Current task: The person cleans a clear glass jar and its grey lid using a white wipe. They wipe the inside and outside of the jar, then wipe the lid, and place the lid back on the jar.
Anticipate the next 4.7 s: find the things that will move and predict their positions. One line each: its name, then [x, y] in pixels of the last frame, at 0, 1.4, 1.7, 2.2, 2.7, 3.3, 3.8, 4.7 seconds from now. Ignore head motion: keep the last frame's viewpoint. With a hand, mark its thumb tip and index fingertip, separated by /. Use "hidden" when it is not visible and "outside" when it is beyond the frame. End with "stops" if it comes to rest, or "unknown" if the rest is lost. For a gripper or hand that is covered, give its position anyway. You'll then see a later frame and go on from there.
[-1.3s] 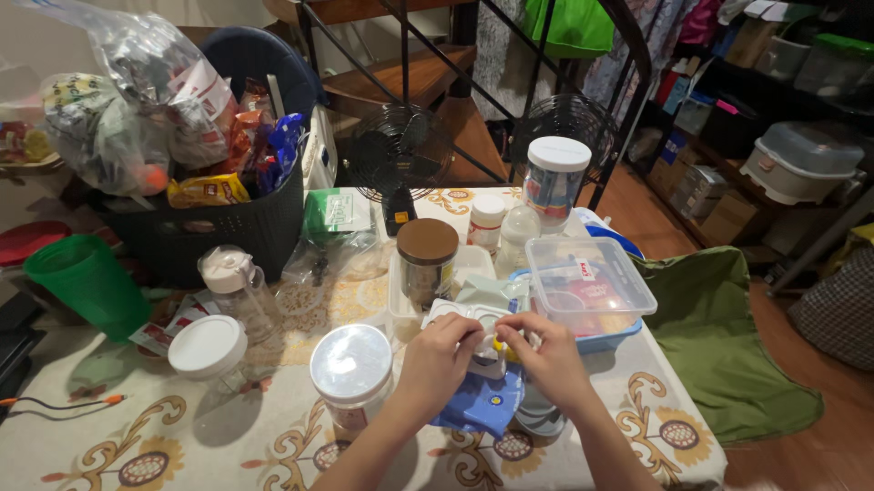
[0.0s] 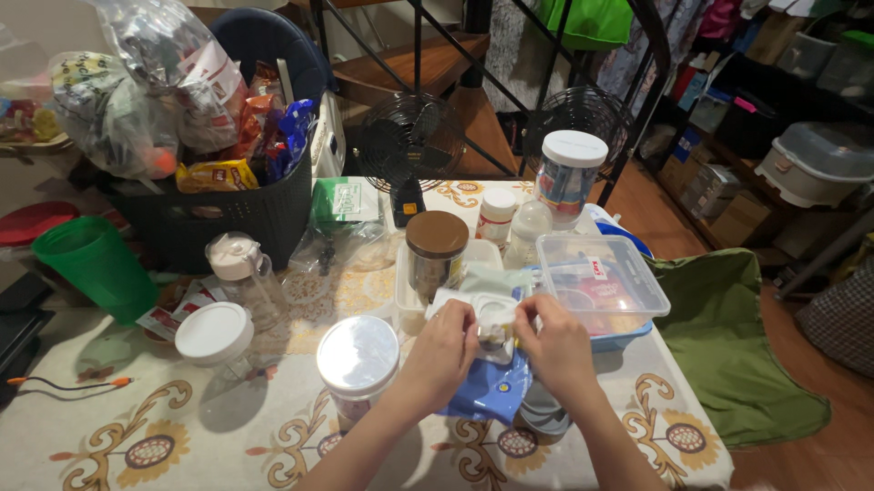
blue and pale green wet wipes pack: [489, 349] [464, 360] [465, 361] [486, 341] [499, 319] [448, 299] [377, 262] [341, 247]
left hand: [477, 327]/[470, 320] [446, 269]/[430, 256] [455, 319]/[438, 300] [461, 301]/[450, 298] [466, 308]/[467, 291] [453, 290]/[417, 239] [381, 285]/[331, 247] [368, 245]/[309, 226]
right hand: [516, 313]/[523, 309] [481, 354]/[494, 327] [487, 360]/[490, 338] [491, 342]/[494, 330] [520, 314]/[520, 293] [487, 280]/[479, 266] [455, 268]/[472, 222] [425, 279]/[431, 254]

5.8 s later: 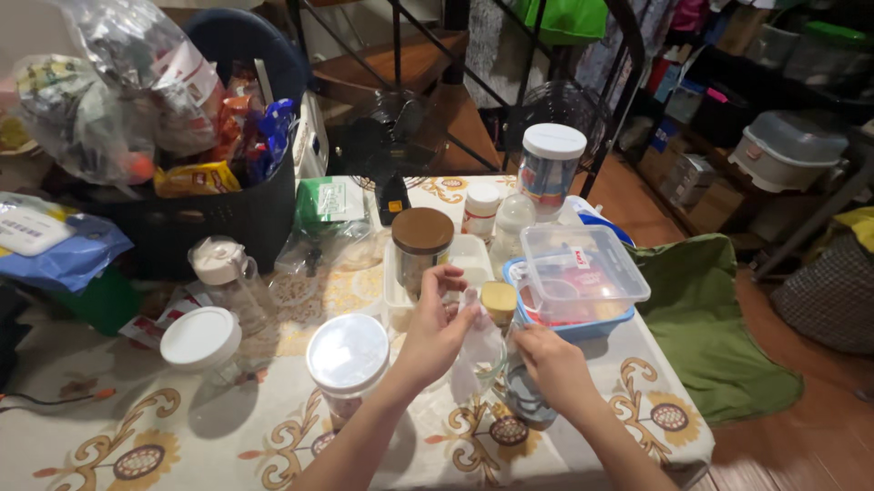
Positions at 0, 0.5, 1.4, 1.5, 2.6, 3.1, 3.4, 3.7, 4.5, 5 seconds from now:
white wipe: [477, 348] [487, 343] [512, 359] [512, 357] [520, 349] [487, 331] [471, 308] [470, 292] [458, 302] [448, 306]
clear glass jar: [500, 363] hidden hidden hidden [490, 340] [485, 316] [479, 313] [476, 316] [463, 308] [453, 308]
left hand: [475, 308]/[460, 272] [496, 311]/[481, 274] [487, 330]/[493, 339] [485, 329]/[489, 336] [516, 415]/[449, 337] [475, 293]/[477, 283] [472, 301]/[481, 293] [466, 305]/[455, 290] [464, 310]/[442, 280] [464, 311]/[442, 280]
right hand: [519, 348]/[514, 334] [499, 352]/[500, 333] [538, 342]/[528, 326] [534, 340]/[534, 321] [517, 404]/[503, 373] [514, 381]/[485, 327] [505, 363]/[464, 325] [492, 353]/[463, 318] [473, 353]/[455, 315] [461, 384]/[459, 308]

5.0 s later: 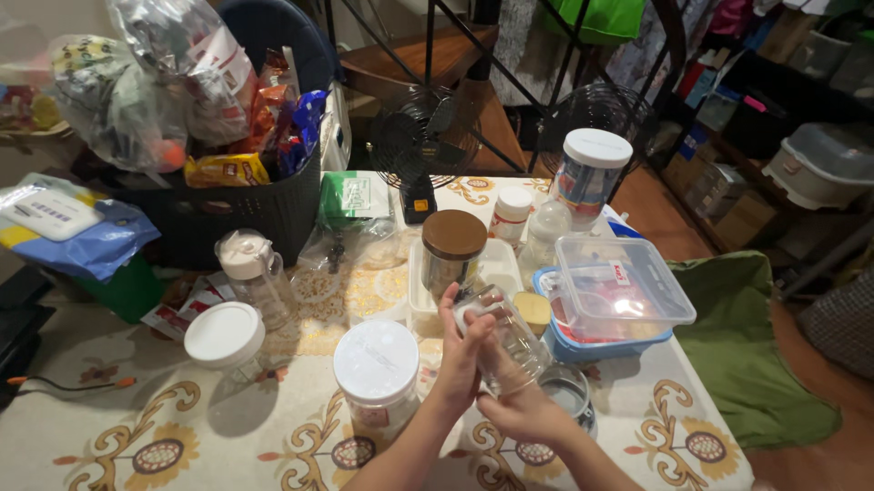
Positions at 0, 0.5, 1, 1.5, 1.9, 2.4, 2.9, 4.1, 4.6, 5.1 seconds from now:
white wipe: [467, 316] [496, 308] [508, 318] [499, 329] [495, 292] [505, 295] [488, 317] [478, 319] [493, 360] [558, 333]
clear glass jar: [503, 340] [524, 339] [536, 338] [514, 331] [511, 329] [544, 325] [514, 323] [507, 320] [492, 301] [516, 325]
left hand: [485, 322]/[458, 287] [490, 322]/[485, 294] [492, 314]/[491, 287] [497, 302]/[532, 302] [510, 300]/[493, 277] [490, 302]/[480, 273] [499, 293]/[525, 292] [489, 300]/[512, 290] [475, 286]/[498, 277] [522, 349]/[491, 277]
right hand: [481, 398]/[479, 319] [524, 372]/[491, 326] [507, 388]/[516, 316] [530, 403]/[508, 310] [465, 408]/[485, 315] [501, 364]/[506, 304] [531, 379]/[500, 301] [471, 351]/[494, 294] [495, 361]/[484, 320] [591, 335]/[560, 323]

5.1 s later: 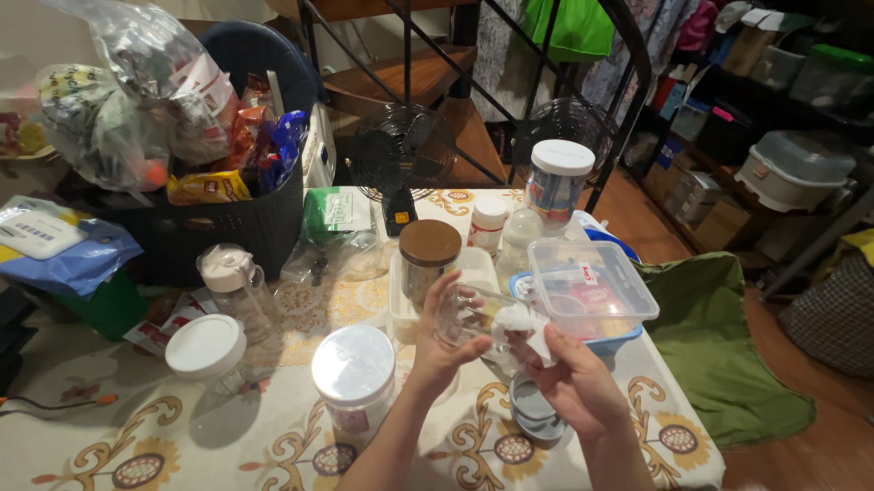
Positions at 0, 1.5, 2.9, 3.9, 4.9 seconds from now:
white wipe: [524, 329] hidden [531, 340] [458, 322] [464, 327]
clear glass jar: [481, 322] [468, 306] [473, 328] [481, 347] [486, 352]
left hand: [485, 344]/[456, 278] [414, 294]/[450, 298] [427, 307]/[458, 310] [463, 334]/[471, 320] [484, 329]/[463, 296]
right hand: [554, 329]/[526, 319] [464, 342]/[463, 328] [546, 343]/[541, 326] [491, 381]/[460, 346] [475, 418]/[480, 331]

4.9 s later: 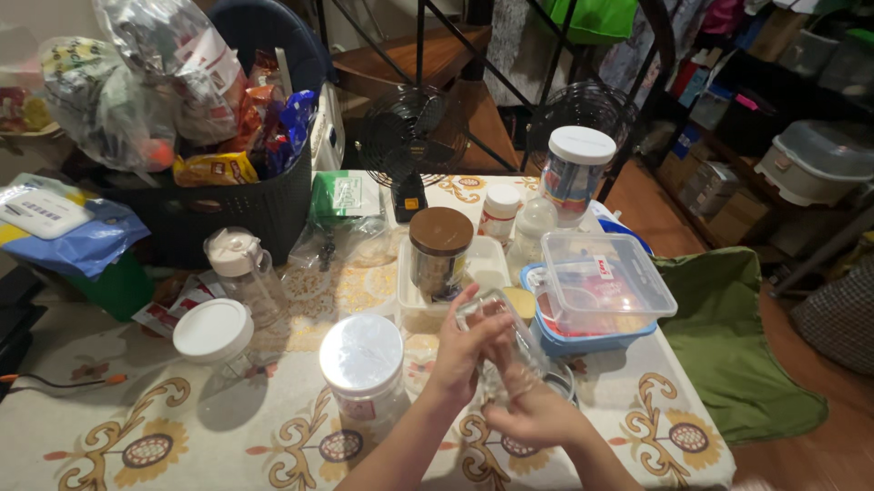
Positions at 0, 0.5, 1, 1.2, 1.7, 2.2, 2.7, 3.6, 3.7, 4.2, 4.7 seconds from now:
white wipe: [478, 319] [483, 324] [494, 341] [475, 312] [492, 295] [483, 338] [475, 321] [486, 324] [492, 327] [475, 307] [486, 328]
clear glass jar: [500, 345] [517, 331] [507, 318] [506, 321] [522, 312] [486, 308] [493, 317] [487, 299] [490, 297] [485, 288] [481, 294]
left hand: [498, 321]/[477, 286] [502, 350]/[485, 281] [511, 302]/[472, 282] [507, 320]/[474, 267] [489, 322]/[481, 281] [486, 299]/[452, 276] [474, 329]/[464, 259] [474, 307]/[483, 253] [485, 304]/[472, 246] [469, 272]/[460, 262] [456, 296]/[465, 253]
right hand: [487, 410]/[495, 324] [511, 385]/[508, 304] [484, 362]/[495, 300] [502, 375]/[495, 305] [509, 348]/[496, 312] [478, 359]/[477, 291] [487, 360]/[487, 311] [503, 351]/[494, 308] [499, 348]/[505, 303] [484, 338]/[469, 300] [500, 342]/[500, 309]

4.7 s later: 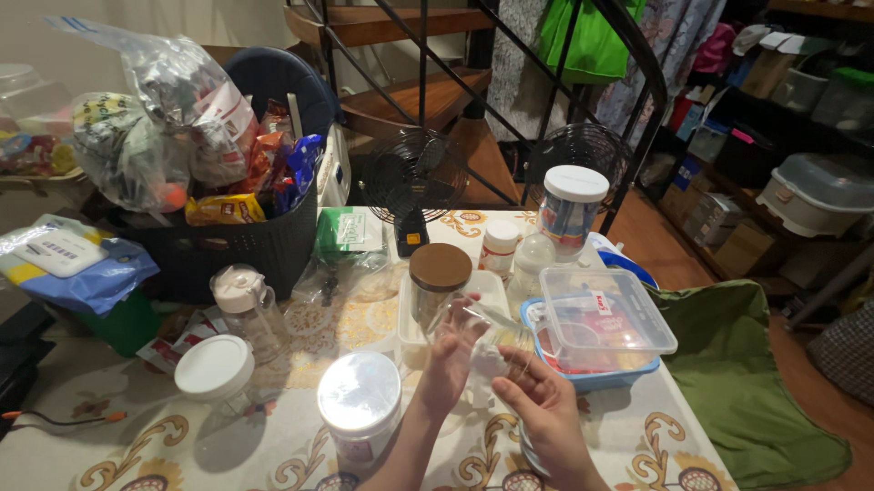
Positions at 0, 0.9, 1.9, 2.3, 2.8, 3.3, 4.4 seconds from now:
white wipe: [485, 368] [526, 376] [485, 341] [477, 337] [474, 322] [476, 318] [458, 332]
clear glass jar: [479, 334] [491, 354] [482, 340] [477, 340] [494, 349] [495, 350] [489, 356]
left hand: [454, 337]/[464, 293] [480, 359]/[459, 285] [438, 304]/[481, 314] [436, 309]/[480, 312] [458, 316]/[489, 320] [461, 319]/[496, 323] [458, 334]/[495, 322]
right hand: [499, 383]/[499, 349] [543, 381]/[521, 357] [489, 374]/[475, 356] [511, 379]/[486, 345] [491, 371]/[467, 338] [492, 386]/[463, 336] [502, 407]/[463, 343]

